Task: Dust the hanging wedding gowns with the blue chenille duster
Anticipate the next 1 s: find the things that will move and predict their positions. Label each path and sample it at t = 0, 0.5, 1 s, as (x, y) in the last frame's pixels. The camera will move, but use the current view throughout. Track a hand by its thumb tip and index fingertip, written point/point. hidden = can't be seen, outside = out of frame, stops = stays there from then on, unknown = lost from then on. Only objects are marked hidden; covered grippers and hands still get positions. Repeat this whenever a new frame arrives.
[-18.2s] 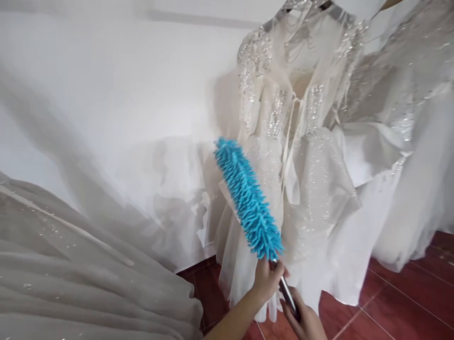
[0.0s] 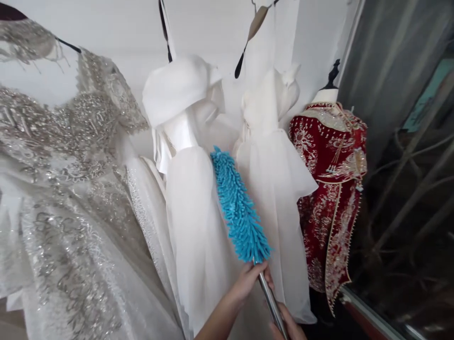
blue chenille duster: (247, 231) (261, 277) (258, 227)
left hand: (268, 261)/(268, 278) (278, 300)/(276, 308) (273, 244)/(274, 247)

